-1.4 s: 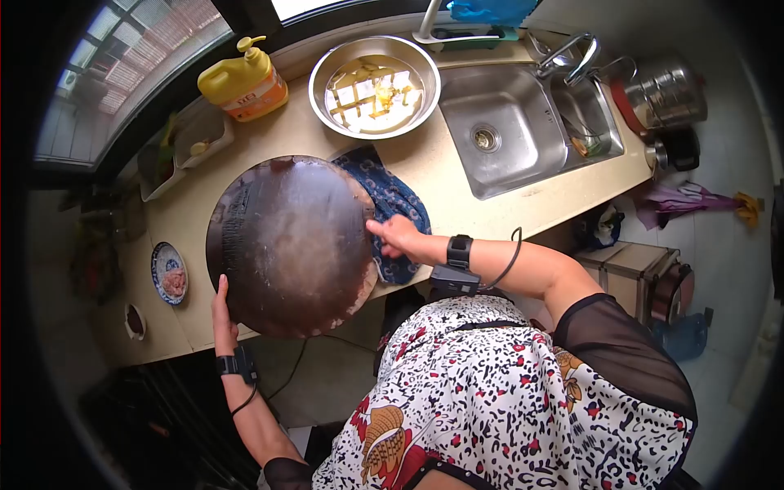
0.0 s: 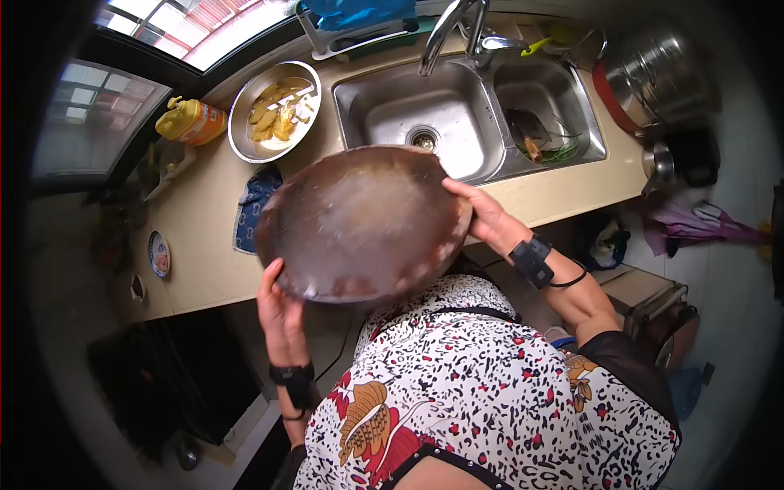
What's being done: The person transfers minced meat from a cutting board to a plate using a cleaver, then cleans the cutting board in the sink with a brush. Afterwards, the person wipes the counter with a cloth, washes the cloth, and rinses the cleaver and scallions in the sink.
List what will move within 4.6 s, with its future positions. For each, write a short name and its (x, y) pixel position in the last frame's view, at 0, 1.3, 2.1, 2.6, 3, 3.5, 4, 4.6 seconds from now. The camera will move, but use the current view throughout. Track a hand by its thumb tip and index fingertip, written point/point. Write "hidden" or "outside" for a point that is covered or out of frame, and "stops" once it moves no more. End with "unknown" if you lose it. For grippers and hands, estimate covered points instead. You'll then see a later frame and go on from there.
round dark wooden cutting board: (364, 224) (430, 134) (426, 139) stops
lime green dish brush: (540, 43) (540, 43) (531, 50) (533, 45) (546, 54) (483, 144) (494, 142) (427, 124)
left hand: (278, 262)/(283, 251) (397, 164)/(396, 161) (361, 162)/(345, 155) (403, 118)/(411, 119) (411, 107)/(414, 105) (396, 104)/(395, 123) (432, 76)/(427, 53) (436, 64)/(425, 56)
right hand: (448, 180)/(431, 184) (500, 110)/(496, 109) (532, 35)/(536, 44) (530, 36)/(532, 44) (533, 77)/(529, 71) (500, 171)/(495, 152) (505, 157)/(499, 137) (441, 136)/(429, 122)

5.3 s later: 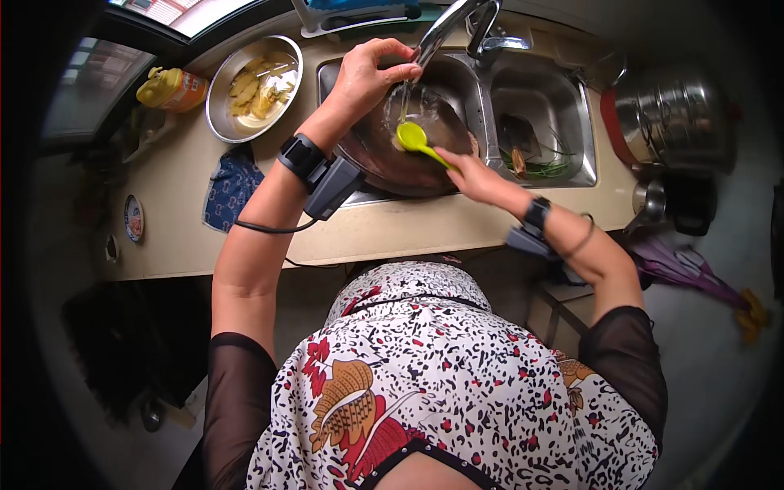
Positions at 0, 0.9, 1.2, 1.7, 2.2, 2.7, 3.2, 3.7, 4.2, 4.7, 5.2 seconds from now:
lime green dish brush: (430, 151) (425, 114) (437, 134) (434, 101) (486, 158) (403, 170) (425, 113) (387, 138) (413, 96) (419, 104) (450, 148)
chrome gooseneck faucet: (452, 16) (450, 22) (448, 23) (448, 24) (444, 31) (447, 29) (432, 20) (444, 19) (444, 18) (443, 21) (449, 1)
left hand: (420, 71)/(409, 57) (419, 73)/(409, 57) (418, 73)/(409, 59) (417, 72)/(408, 57) (424, 75)/(415, 67) (428, 77)/(421, 70) (412, 66)/(408, 58) (411, 66)/(406, 55) (411, 63)/(404, 53) (411, 65)/(405, 55) (409, 68)/(417, 73)
right hand: (451, 172)/(437, 148) (437, 128)/(430, 113) (453, 149)/(441, 129) (443, 109)/(437, 98) (490, 171)/(486, 153) (418, 193)/(410, 165) (432, 122)/(429, 120) (401, 161)/(388, 135) (420, 105)/(416, 103) (410, 117)/(405, 107) (463, 172)/(459, 150)

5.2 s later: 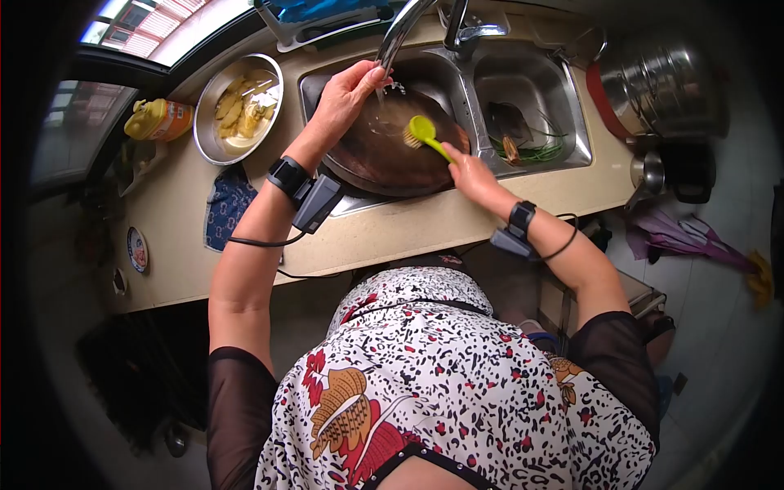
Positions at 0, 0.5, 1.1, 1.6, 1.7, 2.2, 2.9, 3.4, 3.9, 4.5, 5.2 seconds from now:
lime green dish brush: (436, 145) (398, 146) (481, 137) (546, 128) (553, 135) (531, 147) stops
steel water ladle with handle: (648, 174) (648, 174) (648, 174) (648, 174) (648, 174) (650, 173) (632, 172) (543, 128) (539, 100) (534, 93) (530, 97)
left hand: (382, 70)/(392, 73) (367, 71)/(387, 78) (398, 87)/(385, 95) (373, 89)/(376, 103) (371, 93)/(377, 105) (365, 102)/(380, 111) (402, 145)/(404, 121) (544, 167)/(528, 174) (551, 128)/(550, 136) (551, 117)/(547, 125) (550, 121)/(544, 128)
right hand: (453, 167)/(447, 144) (414, 170)/(407, 145) (492, 173)/(495, 144) (547, 140)/(551, 134) (556, 145)/(557, 145) (627, 170)/(644, 169) (613, 207)/(613, 217) (547, 189)/(549, 199) (586, 104)/(587, 99) (578, 58)/(584, 52) (586, 88)/(573, 89)

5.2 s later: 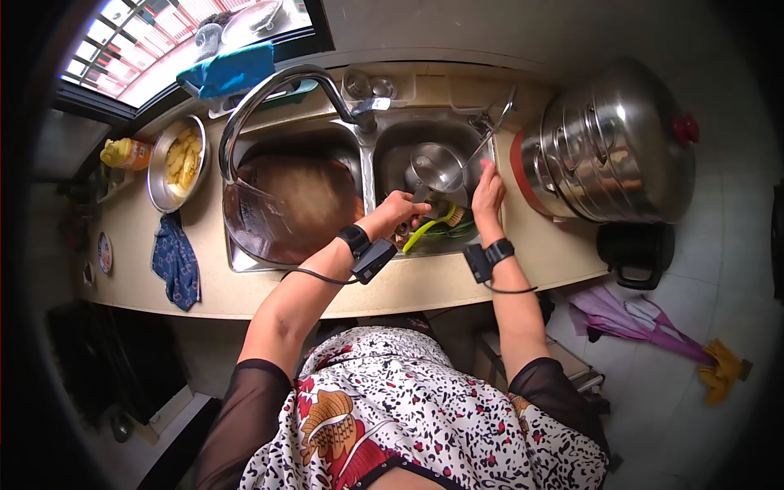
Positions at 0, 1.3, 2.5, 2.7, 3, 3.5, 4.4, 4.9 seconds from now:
steel water ladle with handle: (435, 171) (436, 176) (425, 180) (428, 178) (427, 178) (424, 179) (407, 176) (351, 196)
left hand: (431, 206)/(421, 213) (433, 211)/(424, 214) (430, 212)/(423, 212) (428, 212)/(421, 216) (429, 211)/(420, 211) (427, 211)/(421, 217) (409, 219)/(406, 224) (367, 245)/(365, 250)
right hand: (491, 163)/(482, 164) (495, 183)/(476, 188) (478, 141)/(476, 138) (478, 141)/(477, 139) (479, 141)/(474, 140) (482, 141)/(475, 138) (462, 179)/(456, 182) (399, 181)/(398, 220)

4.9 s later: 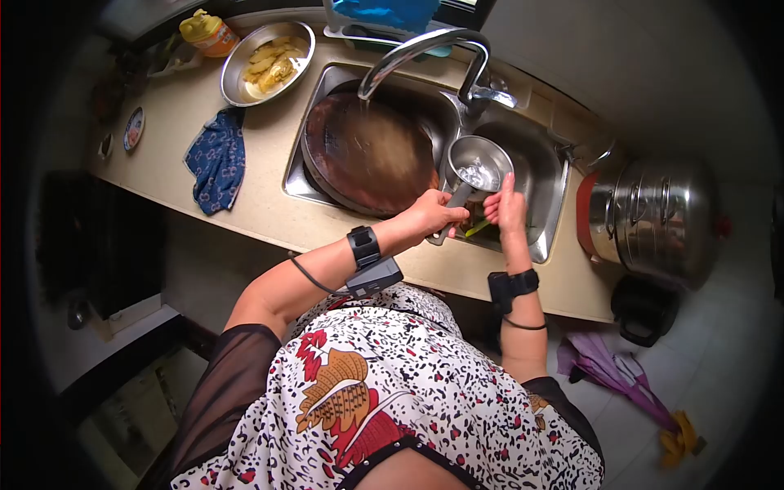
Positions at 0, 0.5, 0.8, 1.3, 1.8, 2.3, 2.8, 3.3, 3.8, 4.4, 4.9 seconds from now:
steel water ladle with handle: (479, 165) (414, 160) (395, 164) (408, 166) (431, 177) (374, 153) (435, 182) (407, 182) (478, 195) (561, 286) (578, 283)
chrome gooseneck faucet: (424, 43) (421, 47) (409, 54) stops
left hand: (469, 214)/(462, 218) (393, 216)/(389, 219) (372, 221)/(368, 224) (385, 222)/(380, 222) (334, 199)/(346, 188) (327, 177)/(315, 148) (332, 179)/(320, 147) (330, 178)/(321, 147) (318, 165)/(323, 149) (320, 168)/(323, 149) (266, 160)/(263, 137)
right hand: (509, 171)/(489, 205) (513, 82)/(503, 79) (505, 107)/(493, 112) (385, 194)/(363, 220) (408, 222)/(409, 236) (360, 215)/(368, 233) (413, 232)/(415, 246) (387, 244)/(394, 263) (448, 261)/(458, 271) (544, 295)/(530, 300) (560, 291)/(543, 293)

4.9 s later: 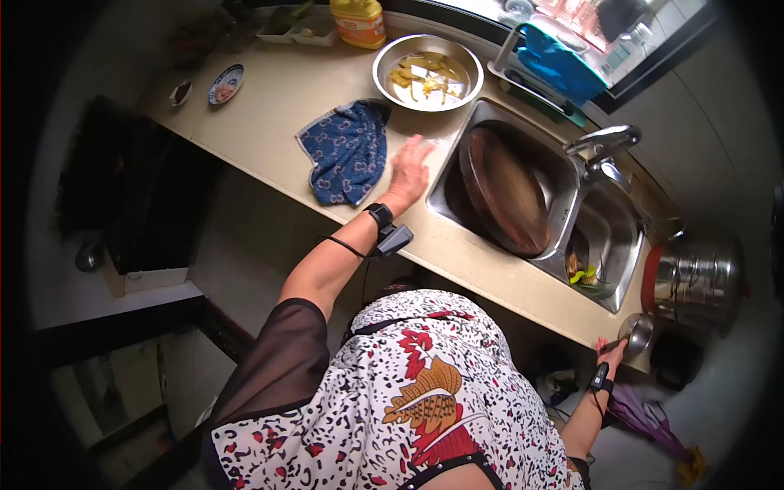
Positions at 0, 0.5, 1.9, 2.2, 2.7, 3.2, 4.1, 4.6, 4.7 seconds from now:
blue patterned cloth: (345, 152) (365, 163) (280, 164) (269, 124) (315, 87) (371, 176) (533, 289) (552, 289) (552, 289)
left hand: (426, 169)/(432, 146) (384, 183)/(378, 166) (281, 163)/(250, 154) (275, 118)/(254, 105) (327, 88)/(323, 70) (366, 194)/(387, 188) (484, 169)/(483, 183) (485, 176)/(486, 177) (485, 176)/(487, 179)
right hand: (628, 337)/(610, 338) (625, 346)/(636, 343) (466, 208)/(458, 204) (440, 221)/(433, 218) (428, 237)/(420, 235) (439, 253)/(437, 250) (559, 304)/(579, 298) (526, 238)/(501, 234) (533, 236)/(509, 228)

